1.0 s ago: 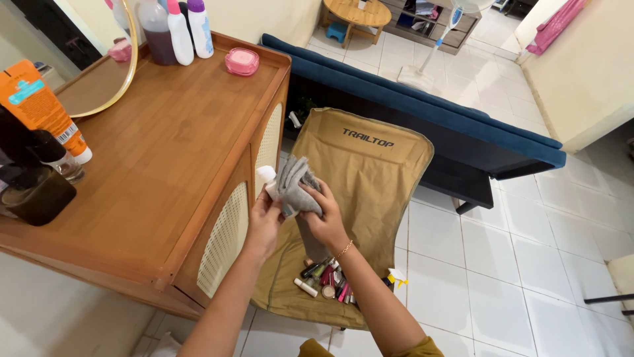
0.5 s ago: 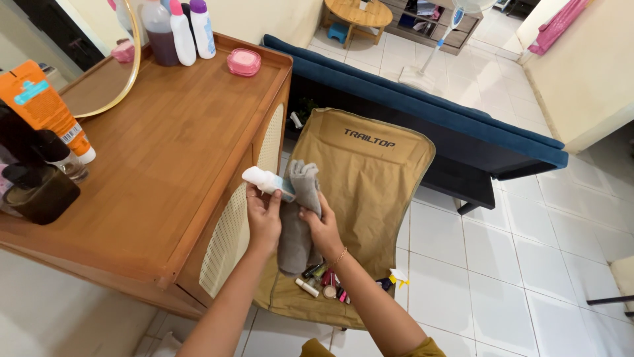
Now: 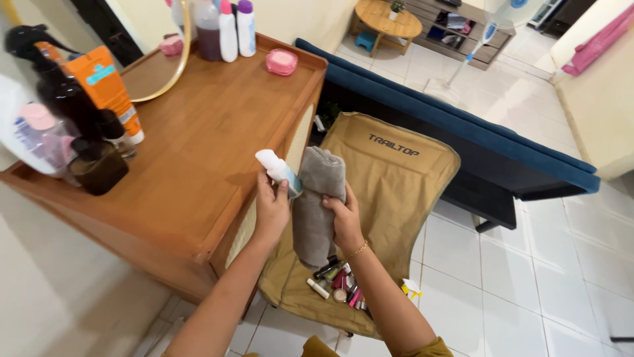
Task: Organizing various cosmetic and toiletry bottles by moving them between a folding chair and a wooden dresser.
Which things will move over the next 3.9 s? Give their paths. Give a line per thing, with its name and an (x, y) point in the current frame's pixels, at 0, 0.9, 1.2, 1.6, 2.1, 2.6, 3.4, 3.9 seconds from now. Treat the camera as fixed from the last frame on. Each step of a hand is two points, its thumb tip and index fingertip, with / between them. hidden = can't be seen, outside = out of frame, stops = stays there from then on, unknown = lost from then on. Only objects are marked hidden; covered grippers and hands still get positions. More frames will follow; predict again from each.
small white and blue bottle: (279, 173) (241, 114) (245, 83) (237, 55) (235, 45) (236, 41) (223, 32) (223, 32)
gray cloth: (318, 203) (300, 144) (291, 114) (285, 90) (273, 77) (273, 77) (284, 77) (318, 130)
left hand: (285, 182)/(269, 160) (252, 125)/(233, 107) (253, 99)/(236, 82) (245, 78)/(230, 64) (243, 77)/(227, 64) (241, 72)/(236, 74) (247, 70)/(237, 66) (287, 107)/(262, 81)
right hand: (327, 201)/(331, 177) (307, 131)/(309, 111) (293, 101)/(295, 85) (283, 78)/(285, 62) (269, 62)/(273, 46) (269, 61)/(275, 46) (282, 60)/(286, 48) (318, 113)/(323, 102)

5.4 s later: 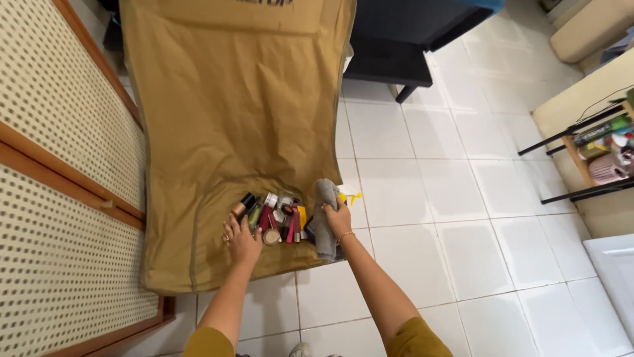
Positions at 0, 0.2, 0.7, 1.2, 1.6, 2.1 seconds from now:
gray cloth: (326, 218) (325, 213) (324, 213) (307, 216) (307, 217) (293, 205)
left hand: (261, 229)/(244, 215) (266, 227)/(252, 216) (279, 227)/(268, 214) (248, 213)/(242, 205) (250, 213)/(243, 214) (252, 207)/(244, 192)
right hand: (325, 204)/(332, 196) (324, 200)/(332, 192) (324, 202)/(328, 195) (307, 205)/(310, 196) (306, 206)/(307, 199) (292, 193)/(293, 183)

